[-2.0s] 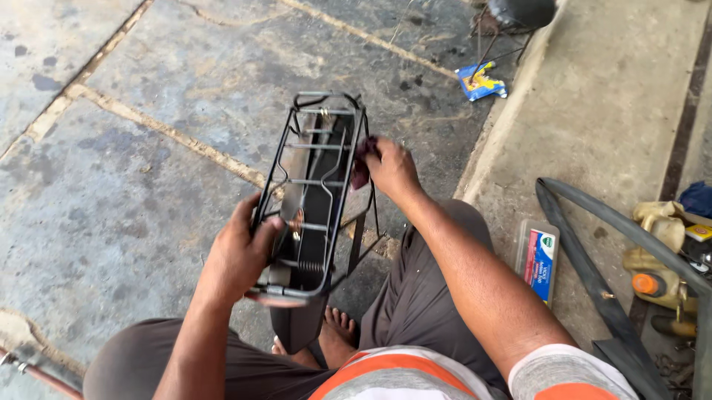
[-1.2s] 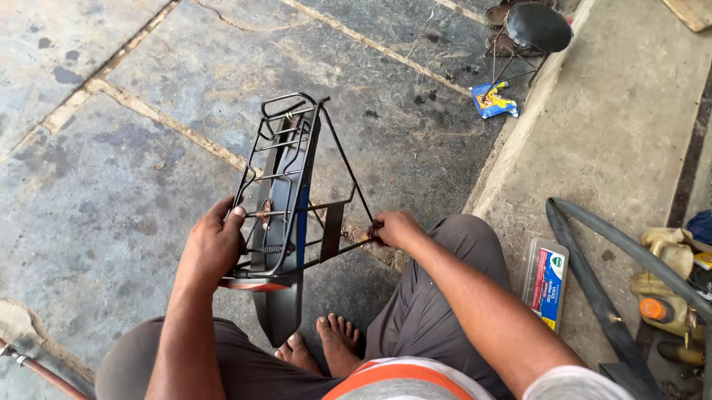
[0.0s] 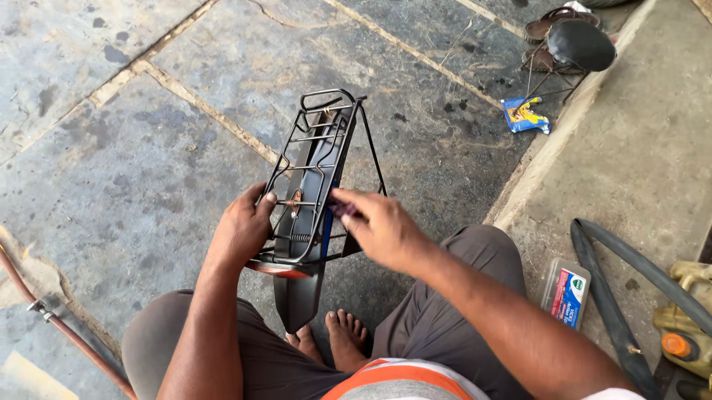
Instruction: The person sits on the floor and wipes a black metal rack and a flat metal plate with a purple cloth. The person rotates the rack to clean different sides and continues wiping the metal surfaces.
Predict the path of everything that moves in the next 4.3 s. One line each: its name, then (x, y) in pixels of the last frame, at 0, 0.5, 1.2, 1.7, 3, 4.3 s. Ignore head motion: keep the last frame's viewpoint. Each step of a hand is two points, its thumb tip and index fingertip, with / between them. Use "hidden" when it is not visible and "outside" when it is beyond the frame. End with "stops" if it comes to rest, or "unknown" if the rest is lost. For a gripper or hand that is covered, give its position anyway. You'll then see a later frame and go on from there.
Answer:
black metal bicycle rack with mudguard: (310, 191) (309, 192) (315, 196) (308, 194) (318, 198) (282, 194)
purple cloth: (343, 207) (362, 227) (355, 263) (390, 235) (393, 193) (393, 227)
left hand: (269, 197)/(263, 188) (267, 192)/(260, 184) (273, 194)/(265, 185) (263, 197)/(256, 191) (275, 200)/(266, 189) (237, 202)/(240, 203)
right hand: (355, 219)/(343, 194) (361, 264)/(357, 247) (373, 254)/(367, 244) (398, 238)/(392, 229) (398, 196)/(393, 180) (396, 231)/(398, 226)

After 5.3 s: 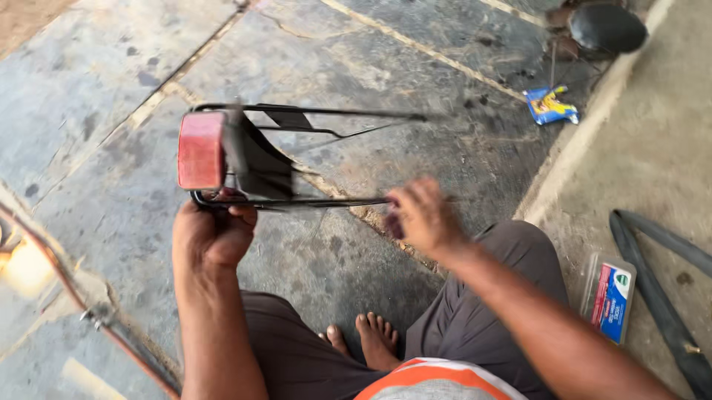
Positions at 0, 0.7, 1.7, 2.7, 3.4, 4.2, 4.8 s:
black metal bicycle rack with mudguard: (258, 158) (352, 204) (374, 216) (369, 222) (375, 221) (354, 204) hidden
purple cloth: (394, 220) (481, 236) (411, 220) (417, 200) (465, 215) (437, 295) outside
left hand: (211, 183)/(212, 176) (323, 194)/(324, 173) (354, 192)/(340, 175) (355, 202)/(339, 177) (359, 196)/(345, 176) (366, 187)/(360, 179) (579, 213)/(565, 192)
right hand: (396, 207)/(393, 195) (478, 190)/(485, 181) (412, 241)/(403, 223) (418, 207)/(414, 192) (462, 219)/(457, 205) (442, 279)/(435, 266) outside

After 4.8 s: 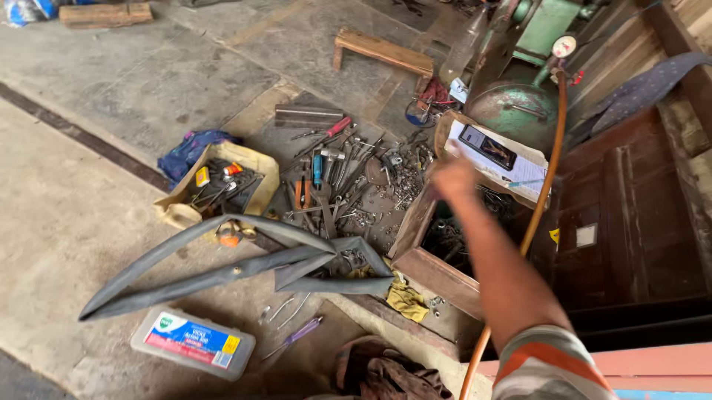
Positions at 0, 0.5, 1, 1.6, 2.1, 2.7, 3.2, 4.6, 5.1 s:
purple cloth: (432, 191) (510, 206) (514, 196) (254, 334) (162, 376) outside outside outside outside
right hand: (430, 166)/(442, 148) (513, 169)/(518, 149) (526, 152)/(541, 140) (254, 306)/(232, 283) (179, 399)/(145, 397) outside outside outside outside

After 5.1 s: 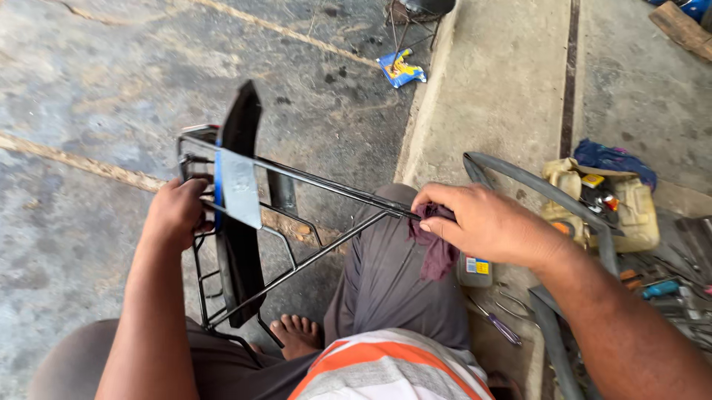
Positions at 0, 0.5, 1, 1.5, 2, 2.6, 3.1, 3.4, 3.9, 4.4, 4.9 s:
black metal bicycle rack with mudguard: (238, 222) (254, 213) (252, 217) (254, 220) (256, 219) (260, 219) (259, 221) (259, 215) (280, 218) (300, 221) (300, 230)
purple cloth: (435, 242) (470, 207) (479, 223) (433, 212) (448, 248) (441, 241) (401, 218) (446, 216) (465, 228) (415, 222) (366, 216)
left hand: (202, 181)/(210, 182) (226, 176)/(211, 181) (219, 185)/(218, 187) (222, 188)/(224, 192) (223, 190)/(227, 194) (224, 190)/(225, 195) (226, 189)/(227, 190) (225, 188)/(227, 190) (249, 176)/(244, 181) (285, 185)/(267, 181) (269, 193)/(263, 187)
right hand: (428, 224)/(423, 209) (496, 221)/(491, 207) (482, 211)/(481, 209) (459, 216)/(454, 206) (439, 229)/(435, 225) (440, 222)/(442, 215) (408, 219)/(400, 207) (450, 216)/(445, 208) (461, 232)/(467, 219) (357, 193)/(349, 184) (376, 210)/(370, 203)

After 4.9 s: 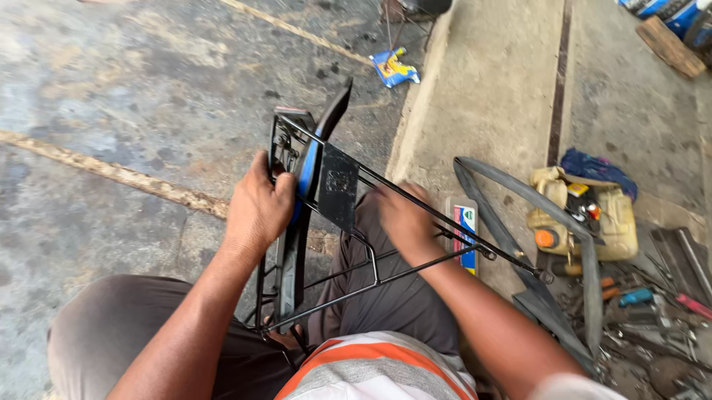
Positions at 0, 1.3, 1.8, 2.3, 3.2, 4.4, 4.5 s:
black metal bicycle rack with mudguard: (309, 211) (311, 217) (307, 218) (308, 221) (310, 219) (302, 227) (305, 229)
purple cloth: (374, 200) hidden (348, 177) (347, 187) hidden (354, 211) (353, 211)
left hand: (281, 171)/(273, 164) (274, 179)/(273, 178) (276, 180)/(269, 175) (274, 184)/(264, 173) (278, 184)/(269, 175) (270, 191)/(264, 187) (272, 194)/(265, 190)
right hand: (384, 195)/(378, 187) (363, 193)/(350, 179) (348, 219)/(342, 195) (353, 222)/(339, 206) (347, 238)/(326, 214) (358, 236)/(346, 219) (361, 239)/(349, 227)

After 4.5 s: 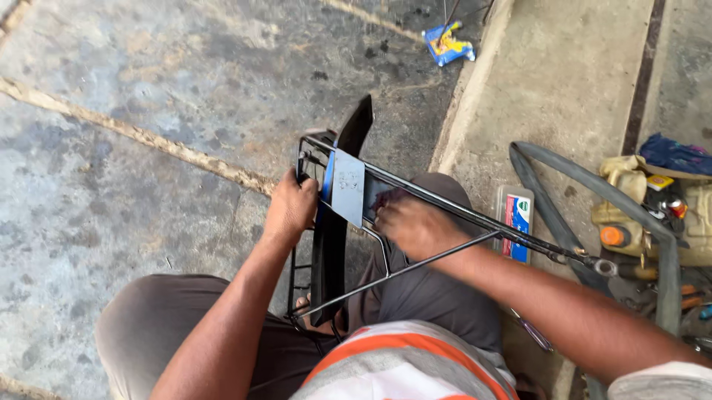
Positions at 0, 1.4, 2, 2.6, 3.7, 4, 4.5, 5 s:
black metal bicycle rack with mudguard: (337, 217) (388, 181) (384, 189) (376, 191) (359, 176) (358, 177) (357, 161) (358, 158)
purple cloth: (384, 201) (504, 175) (442, 249) (447, 240) (446, 254) (466, 290) (517, 236) (518, 270)
left hand: (307, 182)/(300, 178) (343, 160)/(351, 161) (340, 169)/(346, 169) (334, 176)/(339, 171) (318, 173)/(327, 176) (316, 174)/(322, 176) (314, 167)/(314, 164) (315, 163)/(316, 161)
right hand: (391, 229)/(379, 216) (506, 206)/(493, 181) (461, 259)/(447, 240) (465, 258)/(453, 241) (456, 260)/(446, 247) (490, 299)/(464, 293) (507, 267)/(502, 253) (494, 279)/(497, 265)

